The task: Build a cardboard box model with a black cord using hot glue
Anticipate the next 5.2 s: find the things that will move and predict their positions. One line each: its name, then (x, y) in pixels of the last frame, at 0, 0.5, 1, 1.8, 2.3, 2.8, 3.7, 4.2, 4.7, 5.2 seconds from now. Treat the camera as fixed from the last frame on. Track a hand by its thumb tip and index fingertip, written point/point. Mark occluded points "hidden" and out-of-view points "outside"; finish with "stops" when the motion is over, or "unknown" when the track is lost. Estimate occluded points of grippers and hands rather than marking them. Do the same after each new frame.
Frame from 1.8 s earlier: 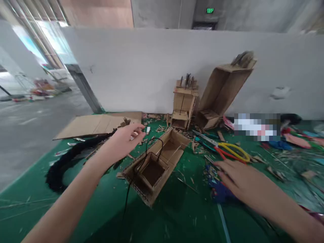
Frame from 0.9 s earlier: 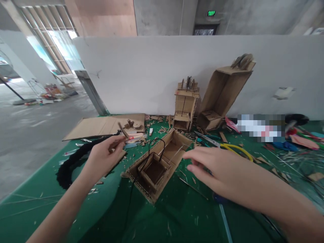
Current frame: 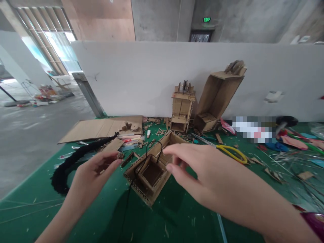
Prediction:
open cardboard box model with black cord: (154, 168) (154, 168) (154, 168) (158, 168) (159, 168) (160, 168) (161, 166) (160, 164) stops
blue hot glue gun: (244, 199) (244, 199) (244, 199) (244, 199) (244, 199) (244, 199) (218, 191) (215, 190) (192, 169) (179, 183)
small rectangular cardboard piece: (119, 156) (154, 159) (177, 194) (165, 214) stops
left hand: (121, 159)/(119, 154) (153, 156)/(148, 164) (140, 142)/(142, 140) (153, 167)/(150, 172) (154, 163)/(154, 167) (158, 164)/(156, 167) (155, 161)/(153, 162) (155, 160)/(153, 161) (153, 162)/(154, 166) (150, 165)/(154, 168)
right hand: (172, 165)/(164, 160) (159, 156)/(154, 162) (185, 188)/(190, 198) (169, 156)/(170, 162) (169, 152)/(172, 161) (169, 153)/(172, 162) (233, 198)/(222, 185) (227, 194)/(214, 179) (186, 175)/(189, 181) (184, 185)/(186, 183)

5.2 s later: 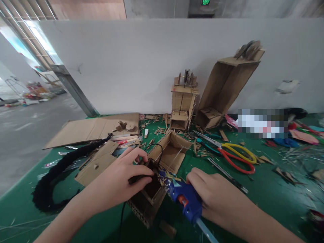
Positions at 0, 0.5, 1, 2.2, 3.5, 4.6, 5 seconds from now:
blue hot glue gun: (184, 196) (181, 198) (180, 196) (183, 202) (213, 194) (208, 165) (208, 165)
left hand: (148, 176)/(153, 178) (147, 177)/(153, 175) (144, 176)/(161, 162) (149, 169)/(155, 161) (153, 166)/(153, 162) (150, 164)/(152, 161) (150, 163)/(151, 161)
right hand: (189, 196)/(192, 194) (188, 199)/(190, 196) (192, 195)/(190, 192) (198, 193)/(195, 198) (229, 195)/(213, 180) (185, 192)/(174, 186) (166, 172)/(172, 168)

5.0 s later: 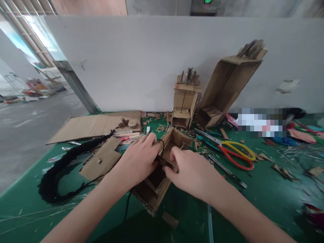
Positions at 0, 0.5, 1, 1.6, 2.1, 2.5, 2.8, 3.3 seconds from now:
left hand: (153, 157)/(154, 156) (155, 160)/(156, 154) (157, 160)/(156, 155) (157, 159)/(156, 155) (159, 161)/(156, 156) (159, 160)/(156, 156) stops
right hand: (169, 166)/(174, 163) (171, 165)/(172, 168) (174, 164)/(172, 167) (173, 166)/(170, 164) (172, 165)/(171, 163) (167, 163)/(169, 160) (167, 165)/(170, 167) (167, 163)/(173, 170)

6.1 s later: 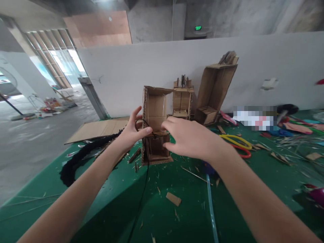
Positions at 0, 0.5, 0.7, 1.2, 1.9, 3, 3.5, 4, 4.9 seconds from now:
open cardboard box model with black cord: (156, 127) (155, 123) (156, 122) (153, 121) (156, 121) (153, 134) (156, 132) (153, 128) (153, 128)
left hand: (150, 128)/(143, 107) (150, 123)/(142, 107) (152, 127)/(143, 106) (150, 127)/(139, 102) (152, 128)/(140, 102) unknown
right hand: (167, 141)/(167, 134) (162, 131)/(163, 133) (164, 130)/(162, 131) (157, 135)/(159, 130) (159, 133)/(158, 133) (155, 135)/(157, 132) (156, 133)/(159, 134) (153, 136)/(157, 130) (154, 139)/(157, 132)

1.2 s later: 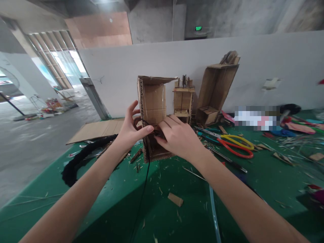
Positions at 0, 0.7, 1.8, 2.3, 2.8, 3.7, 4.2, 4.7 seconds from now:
open cardboard box model with black cord: (154, 121) (157, 121) (154, 134) (157, 132) (155, 128) (155, 128) (157, 131) (157, 132)
right hand: (158, 135)/(160, 130) (161, 133)/(159, 133) (156, 136)/(159, 132) (158, 134)/(160, 134) (154, 136)/(158, 130) (155, 139)/(158, 132) (162, 136)/(160, 135) (162, 137)/(161, 137)

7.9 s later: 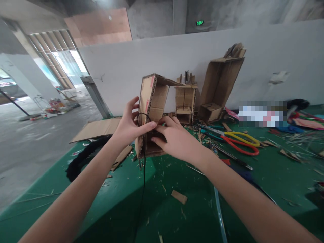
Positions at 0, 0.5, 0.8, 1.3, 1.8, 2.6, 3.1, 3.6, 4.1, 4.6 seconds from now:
open cardboard box model with black cord: (154, 117) (157, 119) (155, 116) (155, 113) (156, 114) (159, 117) (157, 121) (156, 125) stops
left hand: (155, 125)/(141, 98) (155, 119)/(144, 100) (154, 121)/(142, 98) (151, 124)/(140, 96) (149, 126)/(140, 95) (154, 120)/(144, 98) (152, 112)/(144, 105) (153, 111)/(145, 108) (159, 118)/(149, 106) (160, 117)/(149, 107)
right hand: (154, 138)/(150, 129) (161, 131)/(156, 129) (156, 134)/(153, 119) (165, 117)/(158, 117) (151, 144)/(153, 127) (159, 133)/(155, 127) (159, 132)/(159, 127) (156, 136)/(161, 131) (161, 133)/(157, 130) (160, 139)/(159, 129)

